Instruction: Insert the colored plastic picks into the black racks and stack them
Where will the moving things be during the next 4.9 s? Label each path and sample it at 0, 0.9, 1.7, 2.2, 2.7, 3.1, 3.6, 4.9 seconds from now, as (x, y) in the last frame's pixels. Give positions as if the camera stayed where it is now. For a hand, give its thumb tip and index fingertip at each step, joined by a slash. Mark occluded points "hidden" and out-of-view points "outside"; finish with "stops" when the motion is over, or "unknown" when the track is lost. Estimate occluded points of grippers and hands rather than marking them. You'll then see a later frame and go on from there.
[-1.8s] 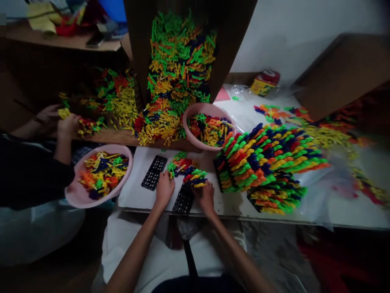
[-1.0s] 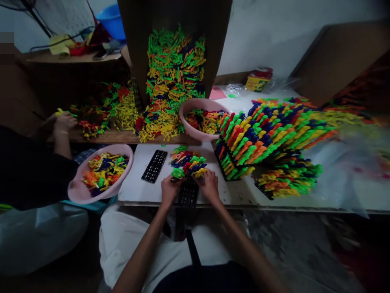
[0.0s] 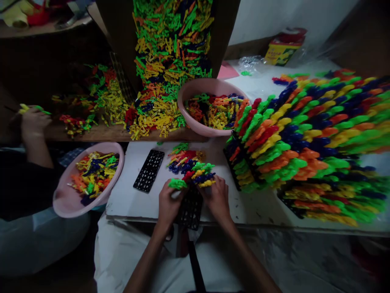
bunch of green picks: (178, 184) (176, 199) (179, 187) (182, 187) (189, 182) (189, 182) hidden hidden
bunch of orange picks: (177, 158) (177, 158) (177, 158) (177, 158) (177, 158) (177, 158) (163, 183) (195, 193)
left hand: (186, 189)/(184, 187) (185, 191)/(184, 189) (185, 187)/(184, 185) (188, 187)/(187, 182) (170, 177)/(176, 171) (170, 167)/(171, 167) (182, 203)/(177, 193) (190, 196)/(188, 195)

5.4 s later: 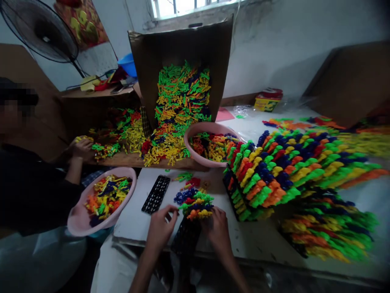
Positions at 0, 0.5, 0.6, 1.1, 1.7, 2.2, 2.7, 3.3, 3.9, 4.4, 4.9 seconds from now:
small bunch of green picks: (184, 177) (184, 178) (177, 169) (196, 228) (203, 222) (201, 218) (201, 216) hidden hidden hidden hidden
bunch of red picks: (194, 182) (194, 182) (194, 182) (194, 182) (194, 182) (194, 182) (190, 178) (177, 211) (184, 209) stops
left hand: (178, 208)/(181, 207) (179, 179)/(180, 175) (176, 180)/(176, 176) (195, 233)/(199, 225) (198, 225)/(197, 216) (190, 220)/(192, 220) (190, 183)/(188, 182) (180, 220)/(179, 213) (184, 219)/(184, 213) stops
right hand: (201, 215)/(205, 206) (200, 213)/(205, 205) (200, 213)/(205, 205) (213, 221)/(211, 207) (208, 224)/(204, 216) (206, 219)/(202, 210) (205, 223)/(209, 208) (185, 196)/(184, 186) (183, 198)/(185, 186) (181, 203)/(185, 186) (183, 201)/(184, 187)

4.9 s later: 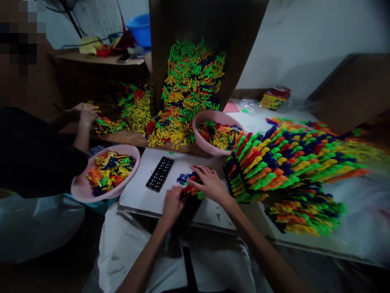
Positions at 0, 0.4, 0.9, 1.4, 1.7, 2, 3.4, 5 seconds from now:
black rack being filled with picks: (190, 205) (188, 207) (194, 204) (196, 206) (198, 204) (199, 203) (203, 202) (192, 205)
bunch of dark blue picks: (183, 178) (184, 175) (188, 210) (194, 195) (196, 193) (198, 193) (200, 195) (203, 190)
left hand: (185, 194)/(186, 192) (183, 177)/(180, 174) (188, 223)/(187, 204) (192, 201)/(190, 199) (194, 199)/(192, 198) (197, 200)/(195, 198) (195, 200)/(194, 198) (199, 160)/(195, 163)
right hand: (189, 180)/(190, 168) (197, 179)/(196, 168) (194, 218)/(191, 211) (213, 201)/(211, 193) (213, 199)/(210, 193) (214, 200)/(212, 193) (215, 198)/(213, 193) (197, 202)/(212, 189)

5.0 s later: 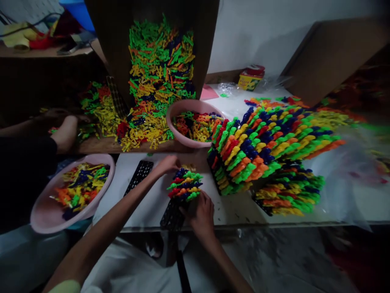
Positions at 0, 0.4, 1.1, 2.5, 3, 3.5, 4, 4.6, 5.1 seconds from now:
black rack being filled with picks: (177, 210) (172, 208) (176, 205) (176, 198) (174, 205) (173, 205) (174, 208) (183, 199) (183, 201)
bunch of yellow picks: (186, 168) (136, 209) (185, 200) (189, 195) (189, 195) (189, 195) (189, 195) (189, 195) hidden
handful of mixed-color picks: hidden hidden hidden hidden hidden hidden (176, 91) (159, 178) (153, 182)
left hand: (179, 159)/(175, 163) (158, 202)/(154, 198) (180, 204)/(182, 202) unknown
right hand: (182, 205)/(196, 188) (182, 203)/(190, 187) (192, 205)/(194, 194) (184, 198)/(189, 185) (179, 205)/(191, 185) (180, 203)/(190, 185) (182, 201)/(191, 185) (188, 197)/(194, 184) (194, 202)/(197, 190)

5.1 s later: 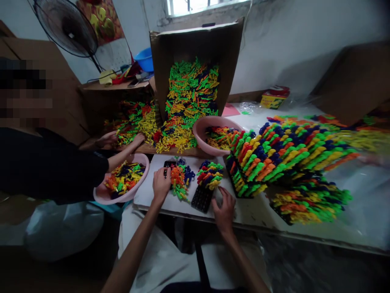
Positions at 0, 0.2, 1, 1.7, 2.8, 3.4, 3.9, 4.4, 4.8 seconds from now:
left hand: (170, 171)/(171, 171) (175, 186)/(172, 186) (198, 188)/(198, 185) (198, 189)/(199, 189) (184, 174)/(181, 176) (204, 191)/(202, 191) (203, 194)/(203, 194) (201, 195)/(202, 196) (193, 184)/(189, 185)
right hand: (214, 197)/(217, 188) (210, 206)/(210, 198) (202, 211)/(201, 200) (202, 212)/(201, 200) (202, 212)/(202, 202) (203, 213)/(202, 202) (204, 215)/(202, 204) (205, 213)/(201, 202) (208, 212)/(203, 203)

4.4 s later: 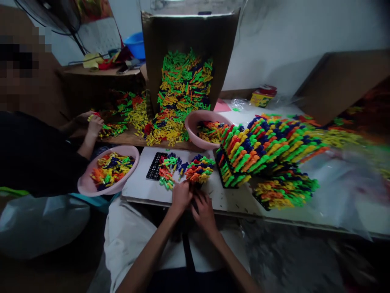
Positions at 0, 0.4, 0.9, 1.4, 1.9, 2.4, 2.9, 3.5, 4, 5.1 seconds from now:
few dark blue picks: (183, 168) (183, 171) (192, 184) (206, 189) (204, 187) (200, 185) (199, 183) hidden hidden hidden
few orange picks: hidden hidden (165, 173) (165, 173) (165, 173) (165, 173) (165, 173) (165, 173) (164, 170) (188, 177)
left hand: (190, 186)/(191, 186) (182, 175)/(179, 176) (191, 186)/(187, 186) (200, 199)/(203, 196) (197, 192)/(199, 189) (197, 188)/(197, 186) (197, 187)/(199, 187) (179, 181)/(179, 182) (170, 178)/(172, 175) (184, 183)/(186, 181)
right hand: (193, 202)/(190, 192) (196, 201)/(192, 193) (202, 190)/(203, 181) (216, 192)/(219, 184) (214, 187)/(210, 185) (209, 185)/(205, 180) (203, 181)/(203, 176) (203, 179)/(201, 176) (198, 172)/(195, 169) (191, 168)/(191, 158)

